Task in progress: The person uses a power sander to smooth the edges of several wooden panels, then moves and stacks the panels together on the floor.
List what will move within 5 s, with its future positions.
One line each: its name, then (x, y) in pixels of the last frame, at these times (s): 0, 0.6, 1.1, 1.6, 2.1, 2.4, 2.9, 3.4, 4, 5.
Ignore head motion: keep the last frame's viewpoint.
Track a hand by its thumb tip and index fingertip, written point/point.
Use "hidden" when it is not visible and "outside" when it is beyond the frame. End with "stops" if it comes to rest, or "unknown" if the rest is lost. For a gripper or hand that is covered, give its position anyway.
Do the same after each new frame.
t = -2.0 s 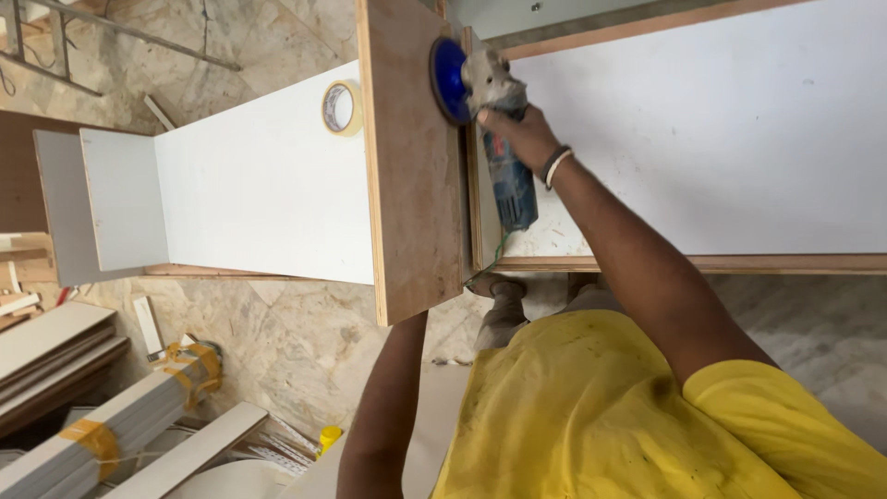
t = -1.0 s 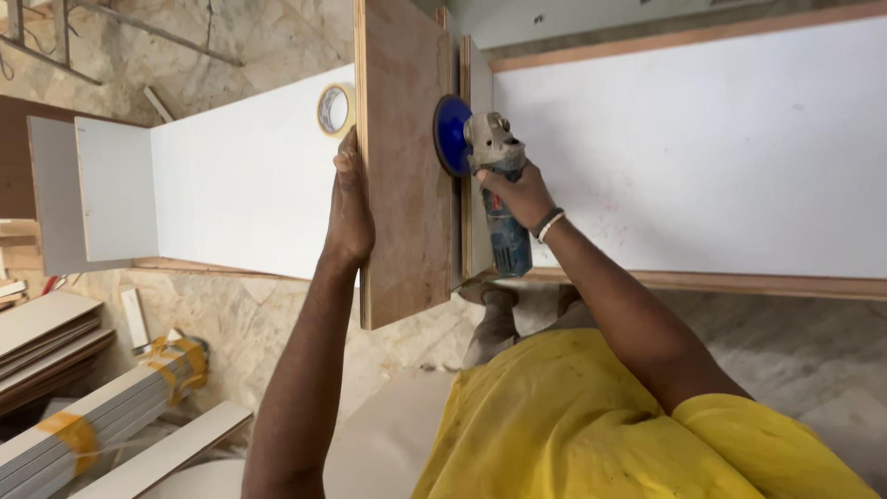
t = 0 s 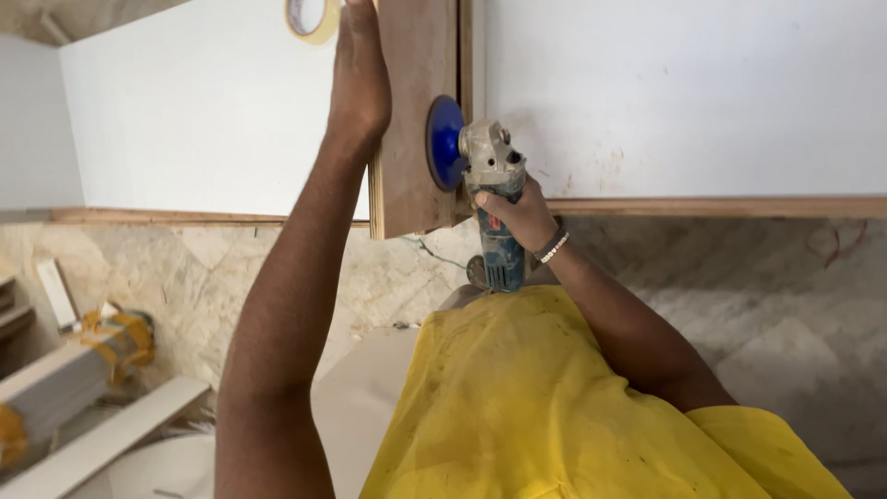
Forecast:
angle grinder with blue sanding disc: (493, 191) (510, 294) (498, 259) (497, 188) (492, 82) (497, 27) (489, 140) (493, 283) (494, 283) (502, 272)
white laminated U-shaped plywood panel assembly: (215, 111) (210, 142) (202, 139) (203, 109) (205, 78) (204, 68) (223, 104) (215, 154) (223, 134) (225, 112)
left hand: (354, 14)/outside (362, 6)/outside (359, 3)/outside (348, 2)/outside (352, 1)/outside (358, 2)/(362, 3) (357, 8)/(355, 1) (358, 10)/outside (359, 2)/outside (365, 5)/outside
right hand: (480, 199)/(482, 183) (500, 292)/(498, 271) (487, 255)/(484, 244) (485, 182)/(483, 170) (476, 69)/(477, 66) (479, 4)/(480, 16) (474, 134)/(477, 129) (479, 280)/(479, 266) (480, 280)/(479, 268) (488, 282)/(488, 270)

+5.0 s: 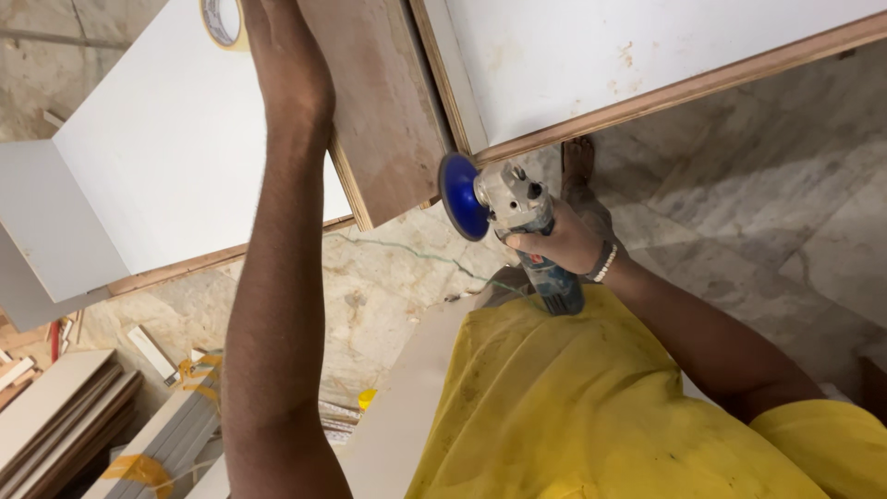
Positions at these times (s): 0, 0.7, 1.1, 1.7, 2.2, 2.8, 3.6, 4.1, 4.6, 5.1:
angle grinder with blue sanding disc: (525, 226) (518, 227) (499, 168) outside outside outside (512, 227) (503, 186) (443, 58) outside
white laminated U-shaped plywood panel assembly: (187, 152) (181, 163) (181, 161) (173, 139) (169, 132) (173, 131) (186, 162) (174, 154) (168, 137) (164, 126)
right hand: (512, 241)/(509, 228) (502, 232)/(498, 219) (481, 170)/(480, 159) outside outside outside (500, 236)/(497, 221) (485, 185)/(482, 171) (428, 83)/(427, 58) outside

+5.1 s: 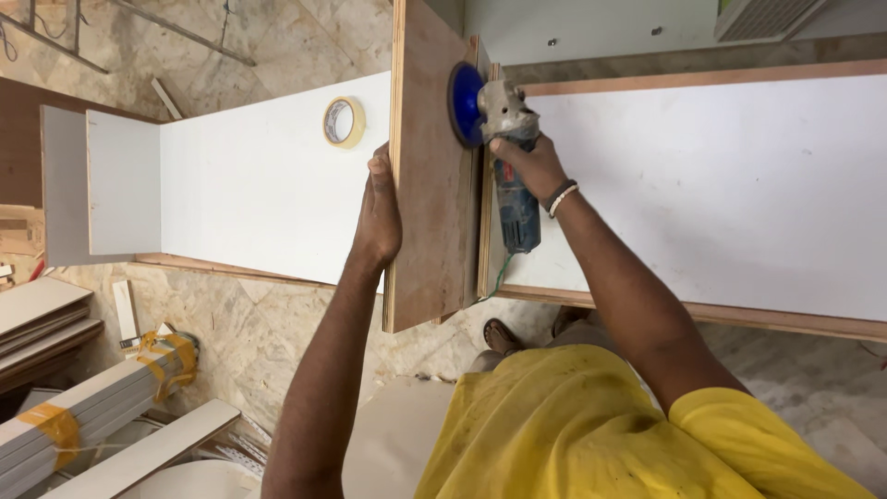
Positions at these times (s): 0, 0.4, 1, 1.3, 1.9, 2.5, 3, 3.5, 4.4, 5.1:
angle grinder with blue sanding disc: (511, 152) (500, 115) (638, 301) (618, 367) (393, 409) (307, 378) (317, 388) (272, 351) (324, 318) (311, 306)
white laminated U-shaped plywood panel assembly: (270, 187) (267, 178) (265, 208) (267, 209) (275, 227) (275, 227) (274, 220) (322, 207) (344, 155) (344, 155)
left hand: (373, 160)/(400, 133) (374, 152)/(399, 131) (411, 186)/(389, 143) (374, 320)/(418, 260) (395, 486)/(411, 412) (355, 404)/(349, 387) (361, 395)/(362, 380) (318, 358)/(321, 342) (359, 329)/(359, 326) (330, 343)/(330, 329)
right hand: (492, 141)/(496, 136) (487, 106)/(490, 109) (656, 298)/(632, 269) (647, 400)/(611, 349) (391, 447)/(371, 398) (361, 340)/(359, 290) (352, 263)/(389, 236) (371, 241)/(397, 233) (420, 225)/(429, 217) (350, 324)/(354, 302)

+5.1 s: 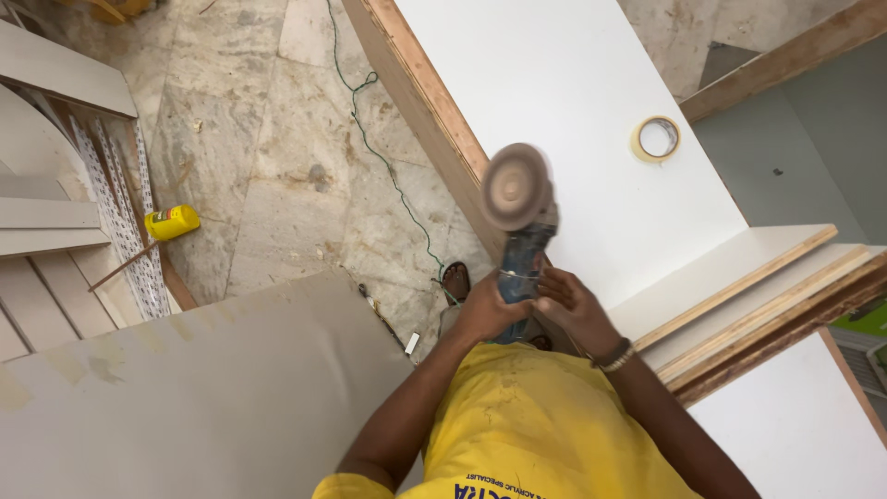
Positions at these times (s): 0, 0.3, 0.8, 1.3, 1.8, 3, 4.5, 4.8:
angle grinder with blue sanding disc: (524, 238) (576, 241) (460, 164) (219, 35) outside outside outside (355, 60)
left hand: (535, 306)/(524, 280) (551, 313)/(540, 274) (451, 216)/(456, 182) (250, 68)/(246, 59) outside outside (254, 14)/(285, 10) (302, 84)/(330, 78)
right hand: (546, 298)/(548, 274) (549, 270)/(546, 263) (448, 201)/(457, 189) (340, 12)/outside outside outside (347, 63)/(366, 68) (407, 143)/(423, 144)

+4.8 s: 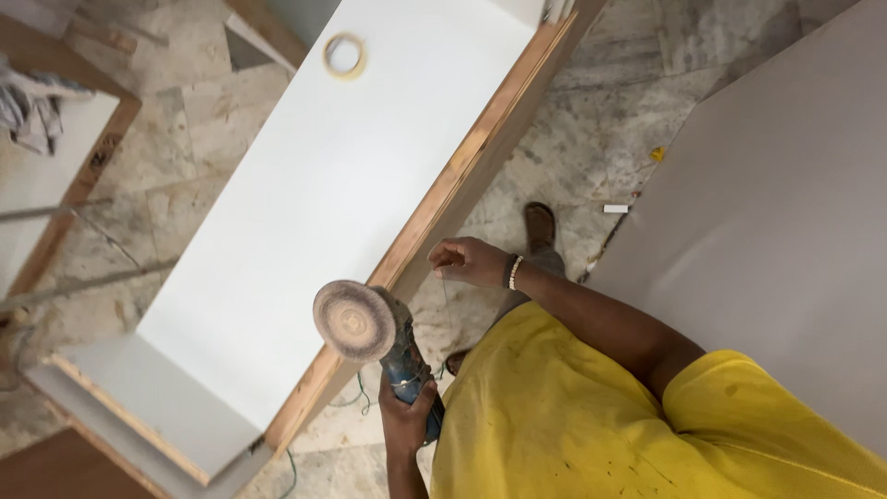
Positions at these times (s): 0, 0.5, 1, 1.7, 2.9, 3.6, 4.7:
angle grinder with blue sanding disc: (391, 347) (451, 201) (621, 74) outside outside hidden hidden
left hand: (431, 383)/(414, 363) (506, 211)/(487, 203) (620, 52)/(580, 10) outside (516, 154)/(503, 167) (447, 259)/(438, 267) (223, 455)/(203, 480)
right hand: (440, 275)/(433, 263) (564, 85)/(555, 82) (620, 18)/(592, 15) outside outside outside (65, 308)/(76, 285)

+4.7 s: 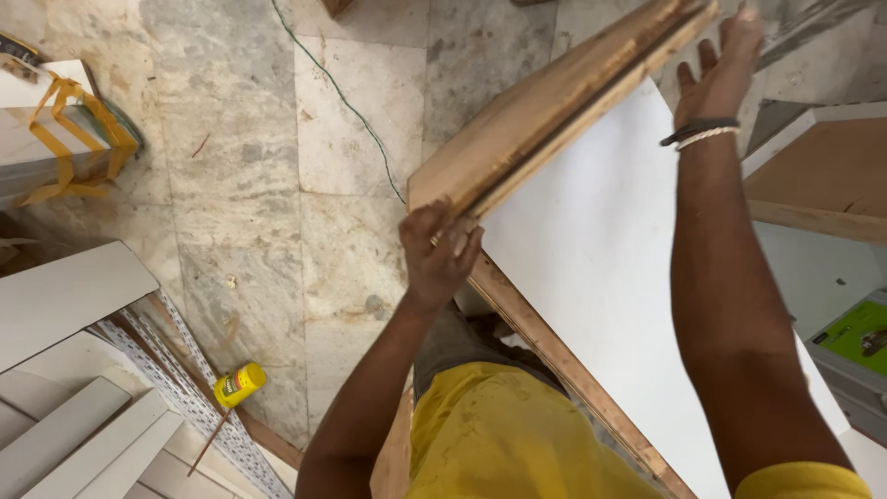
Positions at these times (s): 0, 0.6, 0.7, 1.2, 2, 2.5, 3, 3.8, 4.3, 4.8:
white laminated U-shaped plywood panel assembly: (631, 277) (623, 268) (617, 270) (615, 269) (615, 269) (613, 265) (631, 287) (614, 263) stops
left hand: (482, 227)/(468, 214) (476, 227)/(467, 225) (476, 228)/(465, 222) (466, 202)/(411, 174) outside outside/(782, 467) outside outside/(774, 460) outside/(776, 466) outside/(781, 463)
right hand: (752, 25)/(751, 13) (690, 19)/(694, 1) (686, 30)/(690, 13) (740, 311)/(744, 301) outside outside outside outside outside outside

